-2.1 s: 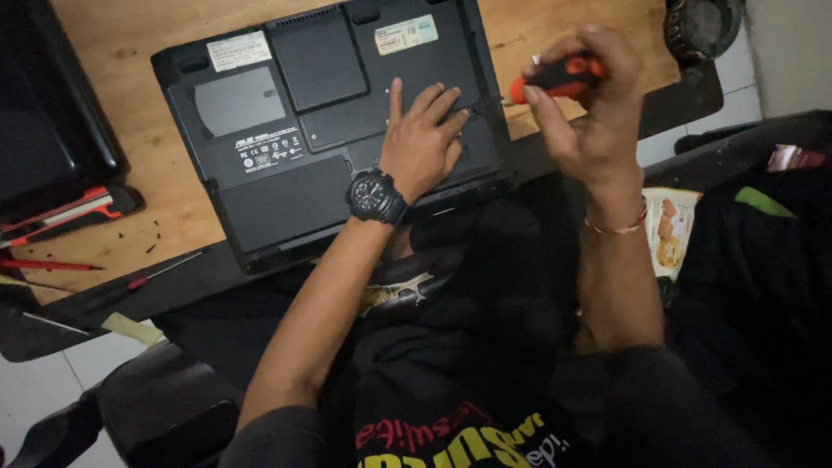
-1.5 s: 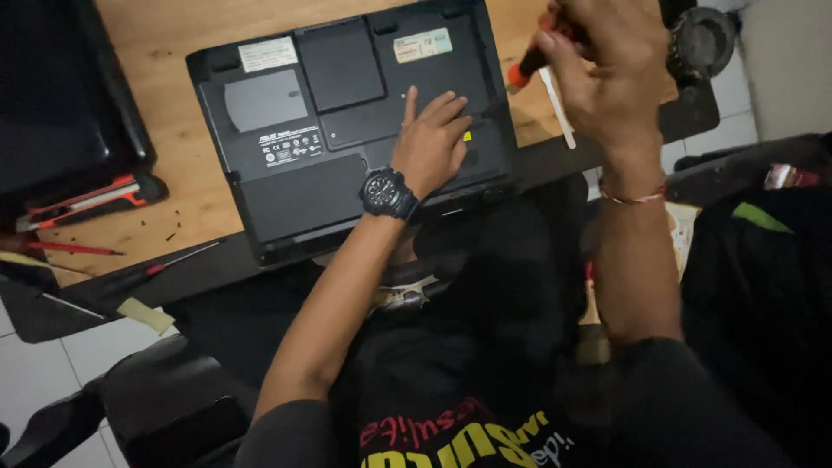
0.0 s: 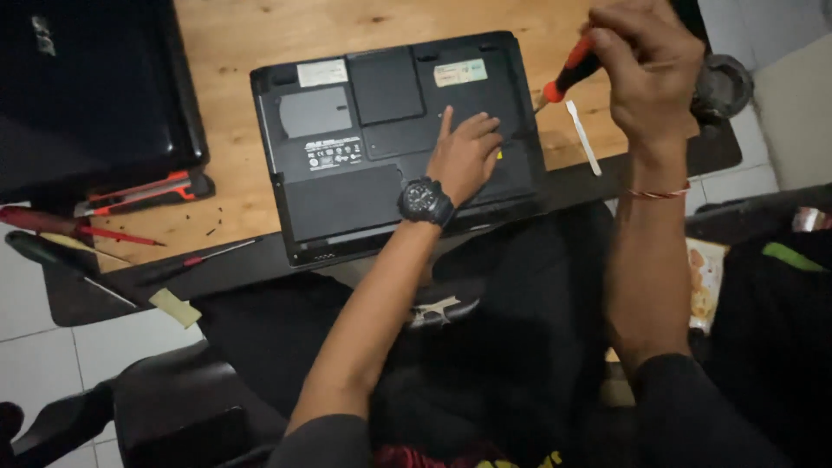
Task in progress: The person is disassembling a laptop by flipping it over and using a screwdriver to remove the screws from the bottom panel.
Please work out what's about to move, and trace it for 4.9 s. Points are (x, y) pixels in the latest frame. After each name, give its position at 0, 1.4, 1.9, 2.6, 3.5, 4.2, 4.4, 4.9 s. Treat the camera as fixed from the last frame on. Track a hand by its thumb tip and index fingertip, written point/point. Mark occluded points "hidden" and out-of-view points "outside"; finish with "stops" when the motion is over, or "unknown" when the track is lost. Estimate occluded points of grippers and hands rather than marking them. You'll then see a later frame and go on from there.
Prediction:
left hand: (492, 148)/(499, 141) (494, 146)/(500, 136) (498, 141)/(501, 135) (516, 130)/(517, 126) stops
right hand: (593, 28)/(594, 13) (576, 39)/(579, 12) (577, 31)/(581, 12) (592, 49)/(583, 16) (582, 42)/(604, 3) (599, 35)/(600, 11) (611, 38)/outside (599, 44)/outside

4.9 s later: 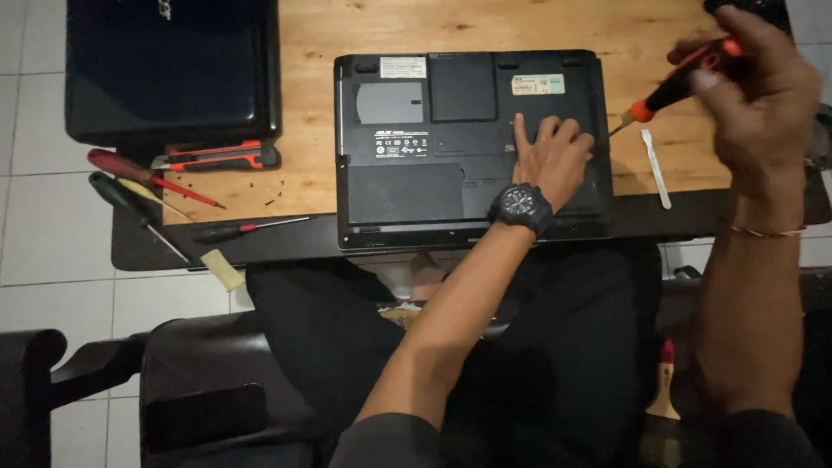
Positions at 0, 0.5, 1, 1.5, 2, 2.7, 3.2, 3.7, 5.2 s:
orange and black screwdriver: (660, 97) (680, 105) (740, 132) (694, 127) (690, 121) (667, 124) (668, 115) (673, 112) (664, 117)
left hand: (590, 154)/(591, 148) (574, 164)/(580, 151) (580, 138)/(583, 144) (565, 153)/(583, 148) (565, 155)/(578, 153) (569, 154)/(579, 152) (590, 156)/(589, 154) stops
right hand: (705, 67)/(715, 11) (685, 92)/(749, 39) (772, 109)/outside (715, 107)/(802, 70) (711, 103)/(795, 65) (662, 109)/(751, 79) (726, 97)/(754, 42) (742, 79)/(736, 54) (695, 85)/(715, 64)

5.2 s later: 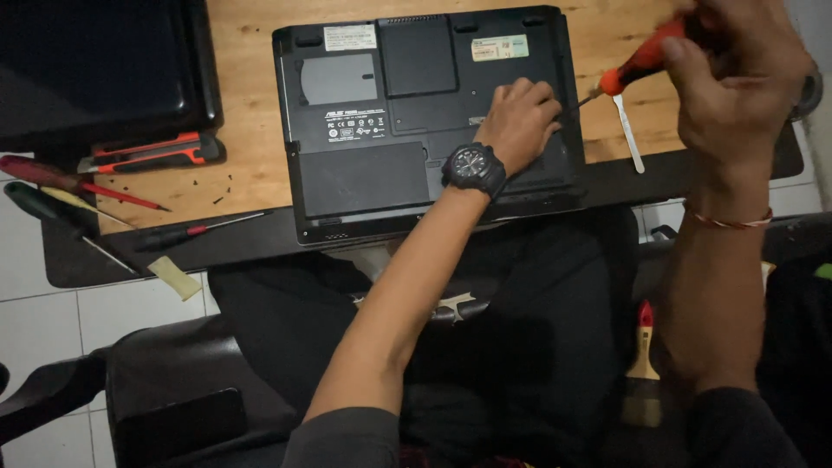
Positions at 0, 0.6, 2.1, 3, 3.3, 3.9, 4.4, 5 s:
orange and black screwdriver: (632, 70) (637, 68) (635, 140) (494, 41) (440, 42) (405, 48) (391, 64) (396, 32)
left hand: (557, 125)/(557, 110) (557, 119)/(560, 114) (314, 150)/(295, 155) (496, 198)/(463, 145) (476, 191)/(451, 151) (474, 193)/(451, 153) (472, 194)/(447, 154) (403, 98)/(410, 93)
right hand: (664, 31)/(685, 5) (682, 31)/outside (680, 133)/(733, 126) (503, 30)/outside (436, 40)/outside (369, 72)/outside (362, 8)/outside (364, 26)/outside

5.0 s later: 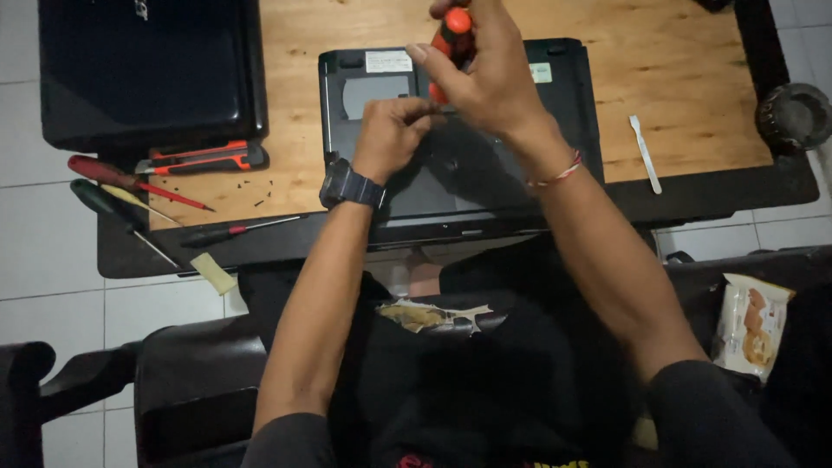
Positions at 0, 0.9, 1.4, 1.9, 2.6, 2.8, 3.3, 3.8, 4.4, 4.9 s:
orange and black screwdriver: (446, 58) (452, 61) (438, 60) (447, 55) (439, 58) (451, 56) (524, 81) (613, 75) (568, 58) (555, 35)
left hand: (439, 118)/(445, 114) (438, 120)/(435, 124) (441, 118)/(444, 112) (438, 118)/(447, 115) (433, 123)/(434, 123) (442, 137)/(431, 133) (367, 151)/(357, 156) (291, 160)/(287, 157) (483, 153)/(481, 135) (516, 100)/(517, 103)
right hand: (418, 52)/(430, 24) (420, 52)/(439, 23) (419, 61)/(436, 17) (421, 56)/(446, 18) (413, 72)/(437, 18) (419, 68)/(449, 16) (524, 60)/(599, 17) (632, 52)/(724, 27) (565, 39)/outside (521, 14)/outside

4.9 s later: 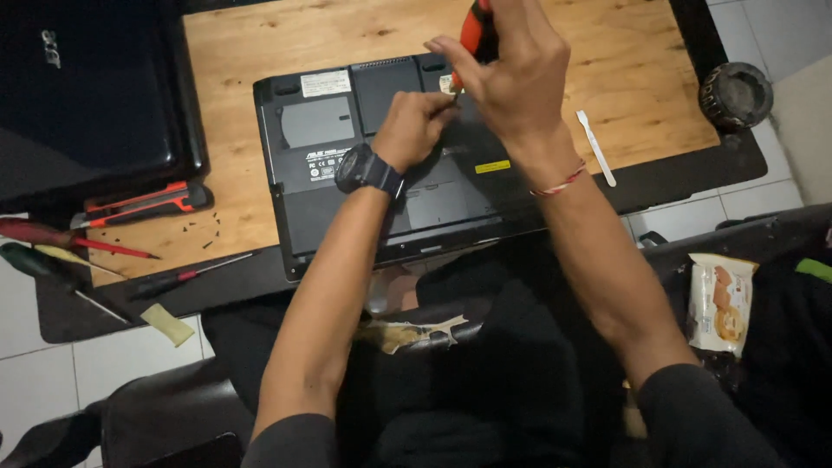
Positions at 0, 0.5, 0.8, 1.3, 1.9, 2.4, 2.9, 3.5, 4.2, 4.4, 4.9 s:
orange and black screwdriver: (471, 49) (460, 77) (455, 69) (465, 62) (461, 61) (465, 63) (458, 67) (466, 67) (563, 67) (596, 100) (570, 167)
left hand: (455, 111)/(458, 113) (454, 113)/(455, 118) (461, 114)/(464, 111) (468, 107)/(458, 108) (469, 96)/(465, 105) (470, 109)/(449, 110) (469, 109)/(452, 111) (471, 107)/(451, 108) (431, 111)/(442, 113) (439, 104)/(443, 112) (442, 118)/(448, 118)
right hand: (434, 32)/outside (448, 25)/(481, 37) (428, 74)/(420, 38) (435, 13)/(480, 41) (440, 27)/(475, 37) (455, 20)/(488, 34) (446, 29)/(472, 37) (457, 19)/(490, 52) (586, 19)/outside (642, 58)/(727, 42) (604, 140)/(649, 133)

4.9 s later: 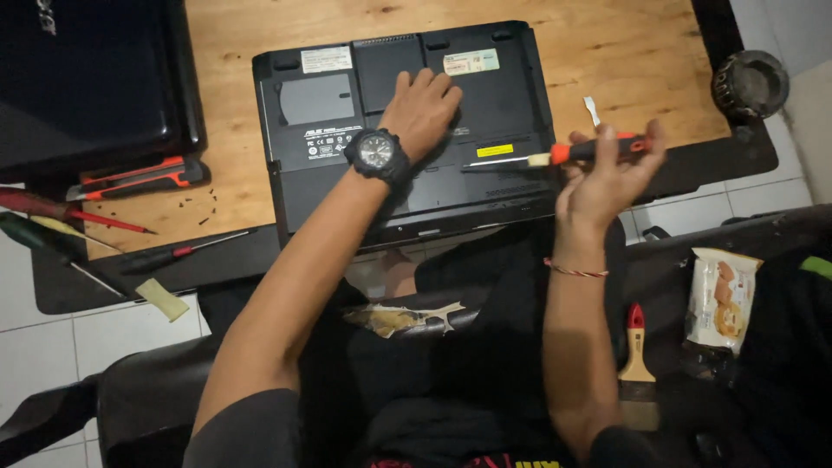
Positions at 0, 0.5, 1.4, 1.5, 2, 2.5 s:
orange and black screwdriver: (575, 153) (558, 158) (558, 156) (558, 158) (560, 153) (599, 134)
left hand: (446, 100)/(451, 100) (449, 89)/(449, 99) (446, 110)/(436, 115) (437, 110)/(432, 117) (252, 197)/(255, 197) (214, 194)/(210, 181)
right hand: (611, 125)/(657, 119) (590, 133)/(630, 129) (592, 134)/(631, 132) (592, 134)/(631, 132) (593, 133)/(632, 129) (637, 110)/(683, 112)

